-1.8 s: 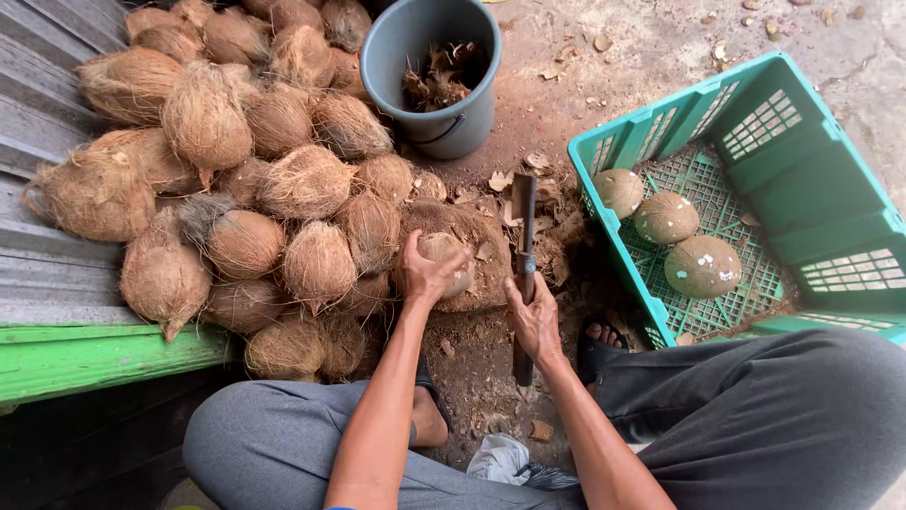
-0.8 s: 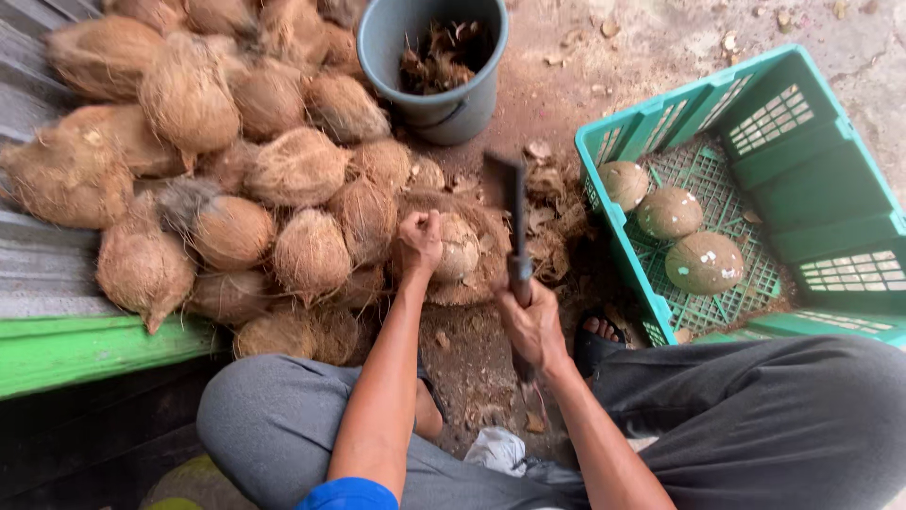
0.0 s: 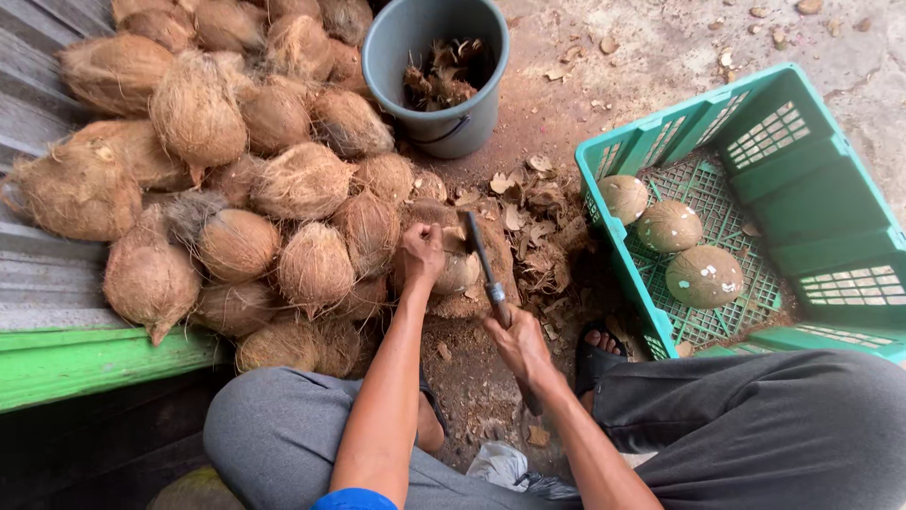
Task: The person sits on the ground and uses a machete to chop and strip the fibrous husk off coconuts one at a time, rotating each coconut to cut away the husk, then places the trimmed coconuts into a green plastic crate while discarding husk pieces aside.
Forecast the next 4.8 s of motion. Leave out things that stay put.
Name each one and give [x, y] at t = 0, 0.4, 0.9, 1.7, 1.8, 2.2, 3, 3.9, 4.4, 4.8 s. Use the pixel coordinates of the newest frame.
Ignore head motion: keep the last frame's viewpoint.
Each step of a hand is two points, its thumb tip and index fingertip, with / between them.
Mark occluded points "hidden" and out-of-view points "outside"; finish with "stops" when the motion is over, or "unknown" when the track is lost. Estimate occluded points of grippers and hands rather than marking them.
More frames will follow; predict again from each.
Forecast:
left hand: [432, 227]/[436, 244] [444, 225]/[444, 242] [435, 227]/[439, 245] [436, 233]/[439, 246] [438, 232]/[438, 247] [441, 227]/[440, 244] [425, 238]/[430, 247] [441, 254]/[425, 243] [445, 254]/[429, 241] [435, 256]/[423, 246]
right hand: [484, 314]/[503, 332] [492, 308]/[499, 321] [498, 303]/[510, 324] [492, 309]/[491, 316] [487, 312]/[490, 324] [487, 314]/[489, 327] [493, 313]/[495, 321] [492, 309]/[494, 323] [490, 314]/[497, 328] [489, 312]/[503, 332]

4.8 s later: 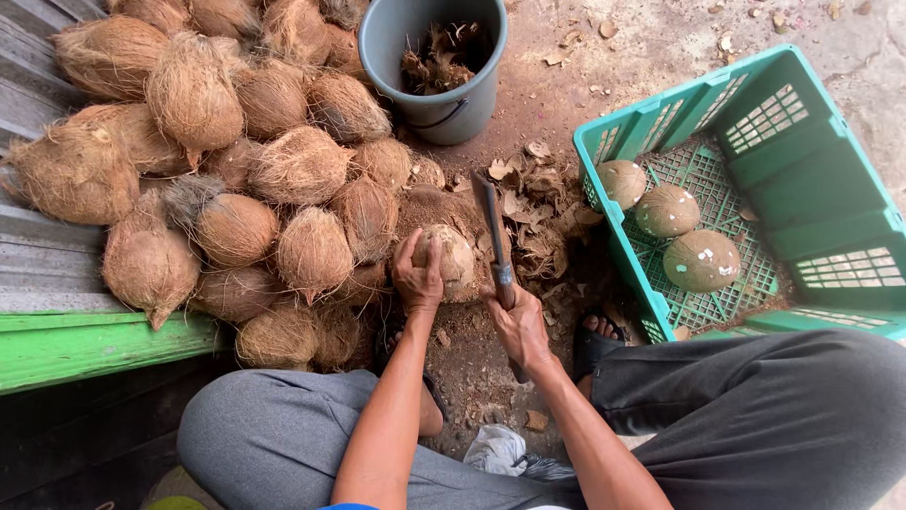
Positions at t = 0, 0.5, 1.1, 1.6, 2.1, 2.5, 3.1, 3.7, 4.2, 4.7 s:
machete with dark handle: [503, 275] [491, 292] [497, 283] [488, 295] [486, 296] [505, 271] [512, 262] [512, 266] [496, 275] [495, 287]
left hand: [434, 242]/[422, 233] [450, 249]/[408, 237] [422, 242]/[408, 242] [419, 245]/[406, 246] [425, 243]/[404, 238] [442, 237]/[408, 233] [429, 218]/[425, 222] [428, 224]/[428, 231] [433, 229]/[428, 231] [419, 235]/[421, 245]
right hand: [488, 298]/[502, 318] [478, 309]/[494, 326] [480, 300]/[488, 315] [477, 314]/[488, 328] [475, 316]/[493, 330] [492, 292]/[506, 305] [493, 283]/[504, 303] [489, 285]/[491, 300] [484, 292]/[496, 307] [485, 311]/[501, 324]

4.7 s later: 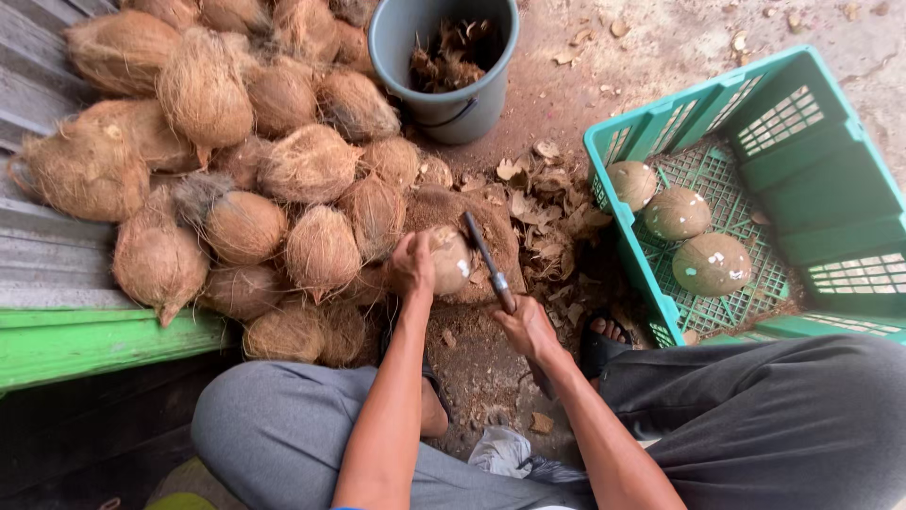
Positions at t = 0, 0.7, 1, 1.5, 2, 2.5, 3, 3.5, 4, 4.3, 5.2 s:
left hand: [426, 234]/[427, 244] [437, 221]/[437, 233] [438, 221]/[434, 234] [427, 222]/[432, 226] [428, 231]/[420, 231] [420, 220]/[433, 231] [431, 225]/[424, 234] [422, 224]/[424, 231] [419, 227]/[423, 235] [423, 229]/[421, 237] [453, 236]/[437, 244]
right hand: [491, 312]/[506, 325] [484, 300]/[487, 310] [488, 293]/[492, 314] [494, 299]/[500, 306] [485, 302]/[500, 314] [486, 298]/[485, 298] [484, 302]/[490, 317] [487, 299]/[498, 311] [482, 306]/[489, 319] stops

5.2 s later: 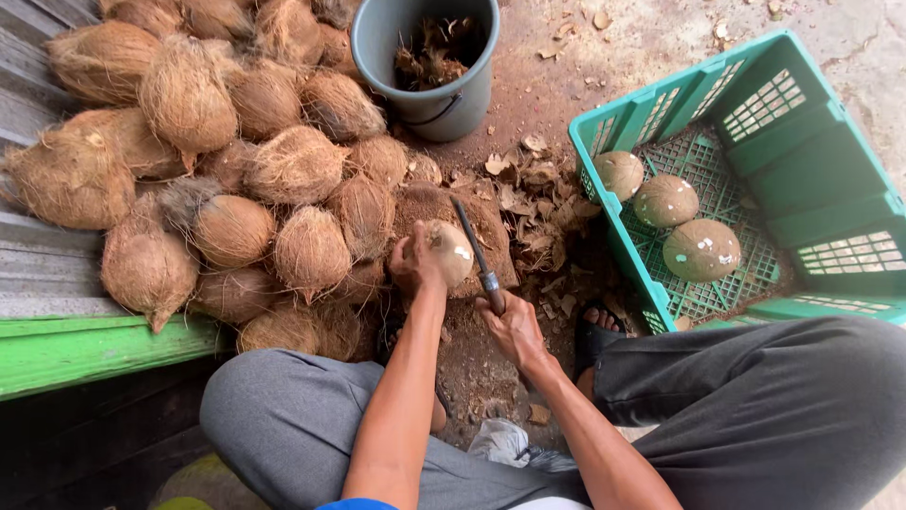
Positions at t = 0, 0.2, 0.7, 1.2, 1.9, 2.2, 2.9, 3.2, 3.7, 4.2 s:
machete with dark handle: [491, 286] [495, 287] [491, 288] [497, 285] [506, 264] [494, 271] [506, 264] [491, 281] [498, 283] [495, 288]
left hand: [445, 234]/[430, 243] [421, 230]/[428, 241] [406, 230]/[408, 247] [418, 220]/[417, 233] [423, 224]/[422, 233] [429, 221]/[426, 230] [418, 224]/[422, 232] [408, 229]/[416, 237] [407, 239]/[413, 240] [407, 242]/[413, 243]

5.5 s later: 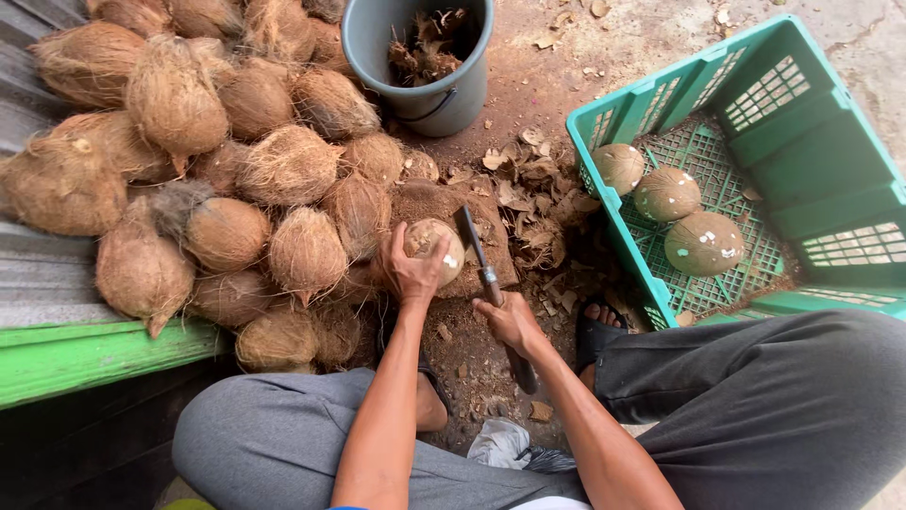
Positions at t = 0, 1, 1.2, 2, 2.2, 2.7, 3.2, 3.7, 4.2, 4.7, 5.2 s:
machete with dark handle: [488, 280] [514, 269] [533, 258] [494, 276] [514, 255] [510, 263] [495, 282] [492, 278] [492, 282] [497, 268] [529, 247]
left hand: [445, 239]/[405, 226] [446, 251]/[404, 226] [444, 240]/[416, 215] [432, 210]/[425, 219] [429, 213]/[427, 224] [425, 217]/[424, 222] [418, 218]/[422, 222] [419, 218]/[419, 222] [421, 221]/[417, 221] [441, 229]/[384, 229] [430, 213]/[412, 218]
right hand: [473, 300]/[492, 314] [496, 285]/[502, 301] [509, 267]/[520, 289] [477, 289]/[491, 307] [487, 279]/[495, 300] [483, 281]/[495, 302] [481, 303]/[494, 317] [483, 288]/[492, 301] [481, 300]/[484, 313] [483, 288]/[497, 303] [509, 270]/[521, 282]

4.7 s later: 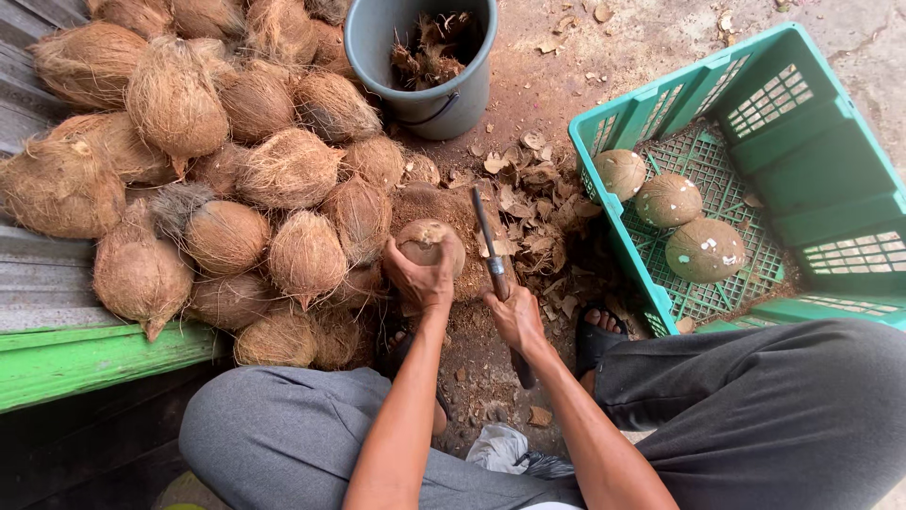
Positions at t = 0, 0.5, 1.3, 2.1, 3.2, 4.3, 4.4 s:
machete with dark handle: [497, 272] [530, 251] [515, 259] [508, 262] [503, 271] [498, 280] [510, 262]
left hand: [441, 233]/[384, 231] [431, 216]/[412, 220] [430, 221]/[430, 231] [424, 222]/[426, 230] [421, 226]/[422, 231] [446, 224]/[431, 221] [442, 224]/[417, 223]
right hand: [483, 291]/[497, 307] [509, 274]/[521, 286] [494, 290]/[498, 301] [486, 289]/[496, 308] [483, 292]/[484, 298] [482, 293]/[495, 311] [490, 290]/[497, 307]

